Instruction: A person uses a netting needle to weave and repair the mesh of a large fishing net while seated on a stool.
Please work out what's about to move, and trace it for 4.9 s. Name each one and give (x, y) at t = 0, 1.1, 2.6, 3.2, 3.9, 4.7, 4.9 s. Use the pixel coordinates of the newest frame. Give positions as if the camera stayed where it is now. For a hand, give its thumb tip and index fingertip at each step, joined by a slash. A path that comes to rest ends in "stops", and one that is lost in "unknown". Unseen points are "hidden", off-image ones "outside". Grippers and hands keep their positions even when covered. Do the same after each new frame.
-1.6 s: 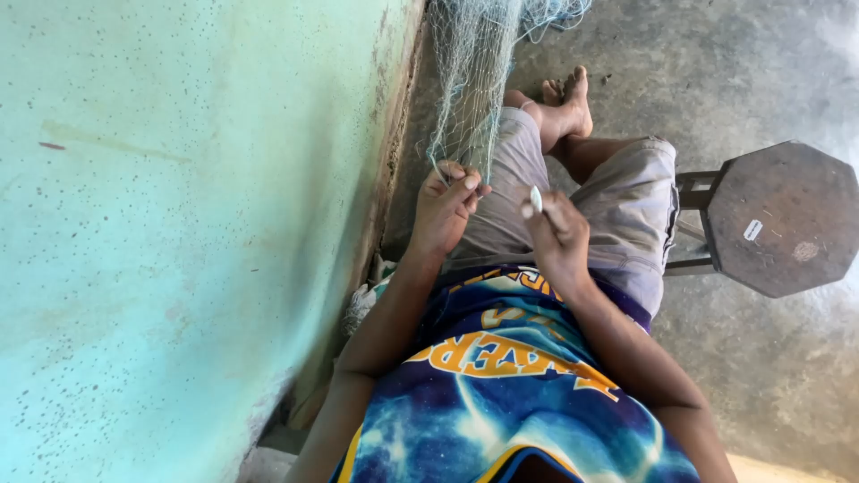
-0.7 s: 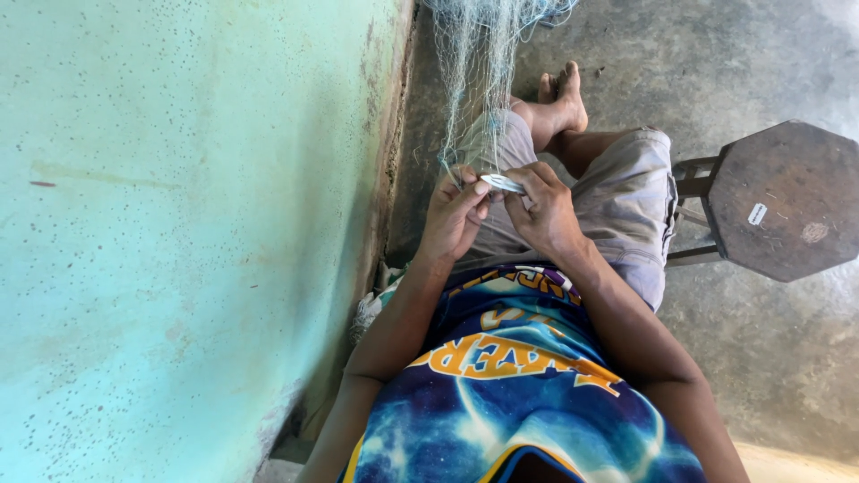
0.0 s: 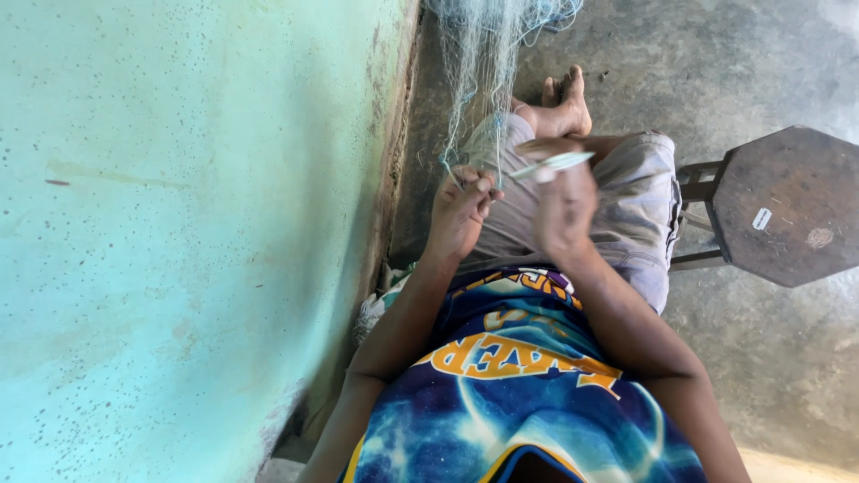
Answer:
pale blue fishing net: (481, 74) (470, 96) (461, 107) (455, 105) (449, 100) (454, 55) (458, 63)
white netting needle: (553, 165) (552, 172) (527, 256) (546, 241) (562, 223) (399, 184) (389, 201)
left hand: (485, 181)/(475, 177) (455, 182)/(465, 184) (448, 188)/(457, 196) (468, 194)/(450, 197) (465, 192)/(444, 199) (474, 184)/(444, 196) (473, 185)/(457, 194)
right hand: (547, 165)/(549, 157) (534, 184)/(546, 184) (510, 260)/(501, 260) (524, 244)/(509, 244) (535, 219)/(523, 219) (418, 160)/(428, 170) (406, 177)/(401, 179)

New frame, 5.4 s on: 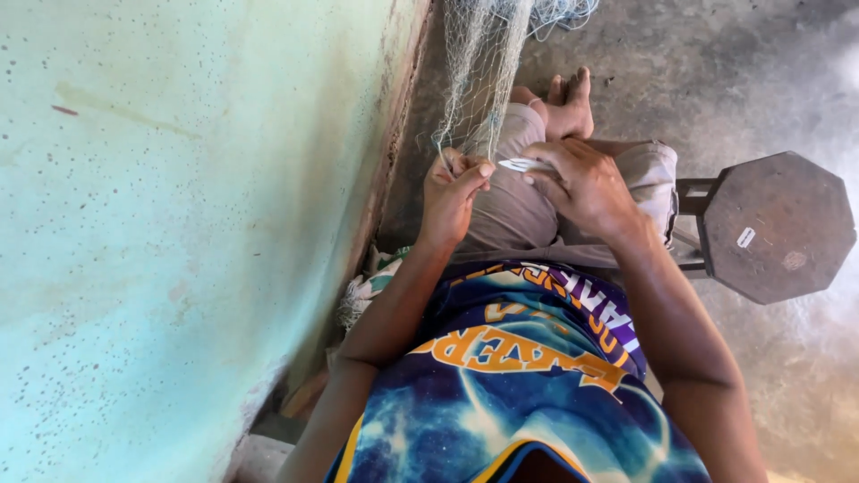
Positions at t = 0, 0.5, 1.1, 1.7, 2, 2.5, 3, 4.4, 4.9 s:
pale blue fishing net: (481, 70) (494, 47) (500, 43) (491, 59) (489, 66) (494, 70) (496, 65) (481, 79) (487, 78)
white netting needle: (529, 166) (514, 164) (505, 159) (608, 177) (525, 185) (518, 168) (507, 166) (523, 262) (502, 281)
left hand: (489, 168)/(461, 173) (491, 170)/(464, 174) (496, 172)/(472, 179) (498, 167)/(466, 172) (493, 171)/(464, 173) (500, 178)/(470, 181) (506, 177)/(474, 177) (487, 171)/(459, 177) (488, 159)/(458, 176)
right hand: (525, 178)/(523, 153) (510, 175)/(514, 159) (488, 165)/(510, 140) (607, 172)/(591, 158) (531, 183)/(513, 168) (516, 164)/(519, 158) (515, 157)/(521, 150) (508, 261)/(496, 252) (499, 284)/(483, 270)

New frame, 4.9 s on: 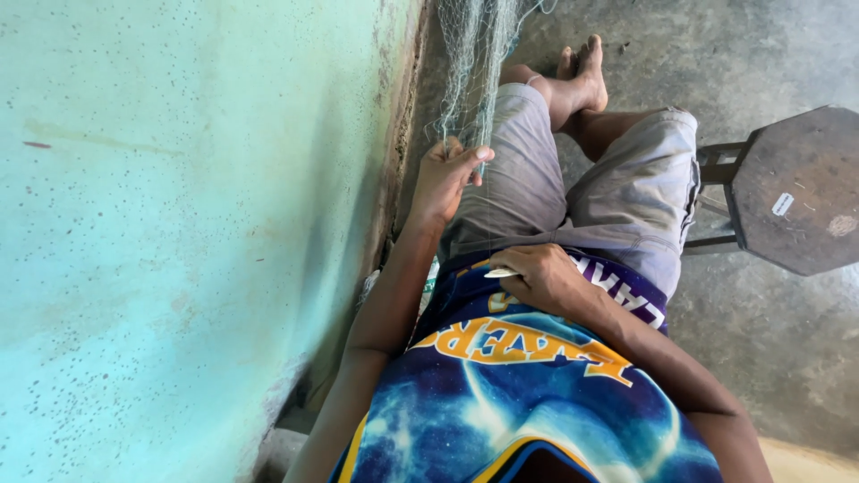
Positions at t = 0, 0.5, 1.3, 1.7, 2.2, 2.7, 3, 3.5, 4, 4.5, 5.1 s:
pale blue fishing net: (474, 64) (472, 58) outside outside outside (614, 27) (573, 31) (545, 30) (519, 58) (518, 70) (519, 73)
white netting needle: (507, 272) (509, 277) (718, 213) (677, 238) stops
small razor blade: (782, 204) (782, 204) (782, 204) (782, 204) (790, 198) (795, 213) (675, 185) (524, 150) (537, 153) stops
left hand: (484, 148)/(454, 168) (486, 146)/(452, 158) (509, 153)/(476, 164) (562, 160)/(530, 173) (550, 166)/(521, 181) (520, 162)/(494, 172) (512, 161)/(491, 172) (523, 168)/(505, 175) (523, 171)/(508, 179) stops
right hand: (502, 275)/(486, 263) (500, 278)/(493, 275) (711, 187)/(696, 183) (705, 219)/(717, 205) (738, 209)/(800, 198) (802, 225)/(807, 224) (668, 199)/(691, 186) (530, 158)/(534, 143) (537, 169)/(544, 156) (549, 160)/(544, 157) (544, 157)/(539, 158)

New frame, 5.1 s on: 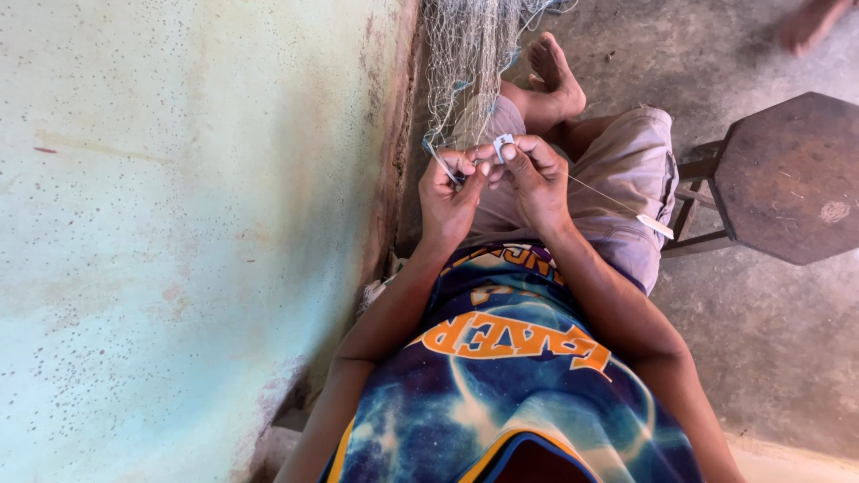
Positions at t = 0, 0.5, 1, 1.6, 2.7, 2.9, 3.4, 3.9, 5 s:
pale blue fishing net: (470, 70) (465, 72) (470, 56) (495, 50) (526, 37) (528, 26) (491, 33) (474, 53) (543, 40)
white netting needle: (655, 225) (655, 225) (655, 225) (827, 155) (796, 126) (797, 120) (787, 120) (802, 157) (802, 157)
small razor blade: (503, 146) (500, 146) (606, 136) hidden (758, 191) stops
left hand: (488, 164)/(474, 171) (483, 162)/(467, 172) (450, 157)/(434, 159) (440, 152)/(437, 155) (459, 133)/(467, 137) (477, 133)/(481, 136) (451, 139)/(461, 139) (428, 166)/(446, 164) (420, 152)/(424, 142)
right hand: (506, 148)/(503, 150) (505, 148)/(501, 152) (605, 141)/(606, 142) outside (844, 199)/(828, 194) (831, 183)/(819, 173) (799, 150)/(799, 137) (704, 123)/(699, 123) (691, 126)/(673, 117)

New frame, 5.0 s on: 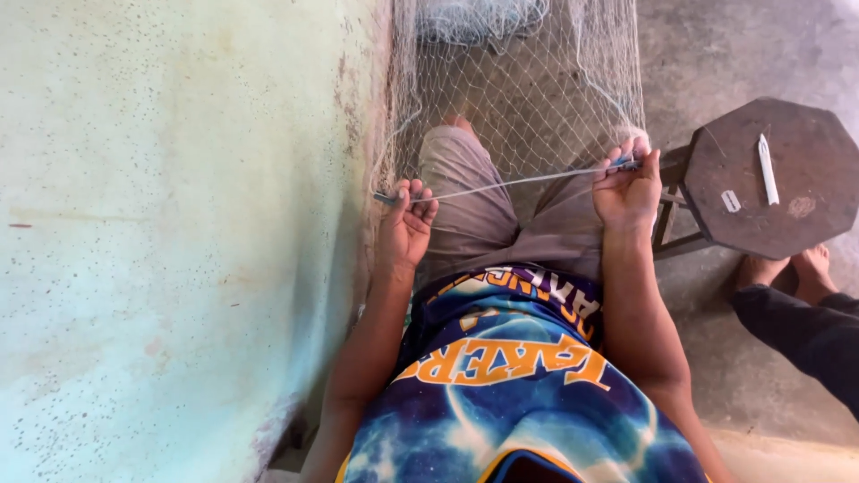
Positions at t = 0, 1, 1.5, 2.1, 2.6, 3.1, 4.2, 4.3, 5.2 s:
pale blue fishing net: (510, 81) (502, 70) (490, 51) (517, 53) (505, 57) (505, 87) (527, 57) (535, 46) (542, 35)
left hand: (403, 192)/(407, 182) (404, 189)/(417, 185) (451, 184)/(470, 168) (359, 182)/(363, 170) (343, 185)/(344, 180) (366, 186)/(371, 182) (430, 147)/(446, 132) (446, 157)/(455, 147) (489, 116)/(496, 111)
right hand: (659, 150)/(640, 143) (576, 165)/(563, 158) (524, 193)/(514, 189) (704, 131)/(693, 136) (678, 142)/(669, 161) (647, 128)/(645, 152) (639, 121)/(633, 116) (652, 110)/(655, 109) (619, 108)/(612, 112)

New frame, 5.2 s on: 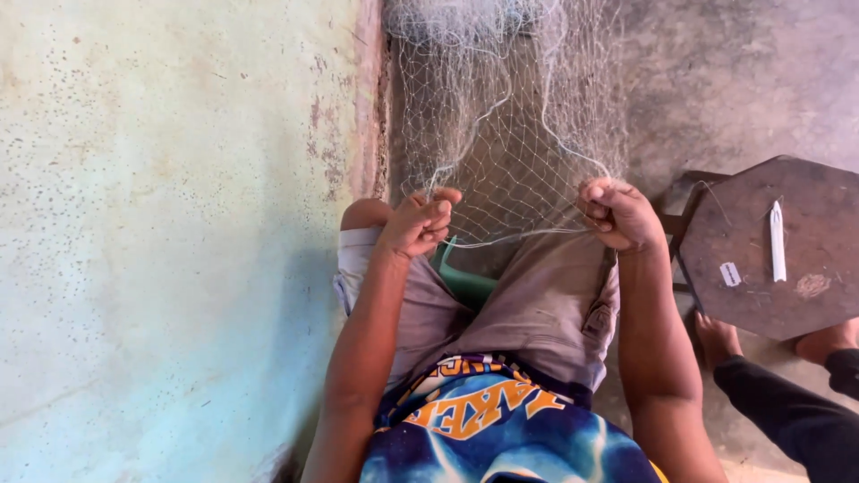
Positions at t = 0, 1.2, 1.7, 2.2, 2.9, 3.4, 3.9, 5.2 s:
pale blue fishing net: (507, 114) (441, 112) (462, 117) (448, 102) (418, 59) (424, 75) (338, 92) (323, 80)
small razor blade: (730, 274) (730, 274) (730, 274) (730, 274) (730, 274) (732, 271) (689, 269) (449, 165)
left hand: (448, 205)/(457, 196) (414, 171)/(421, 164) (413, 170)/(418, 161) (396, 165)/(400, 158) (339, 171)/(340, 168) (340, 166)/(340, 162) (335, 173)/(337, 167) (356, 183)/(345, 166)
right hand: (594, 193)/(586, 196) (531, 199)/(528, 196) (544, 192)/(539, 186) (544, 174)/(537, 169) (678, 178)/(677, 175) (686, 273)/(746, 269) (688, 280)/(686, 270) (443, 165)/(443, 166)

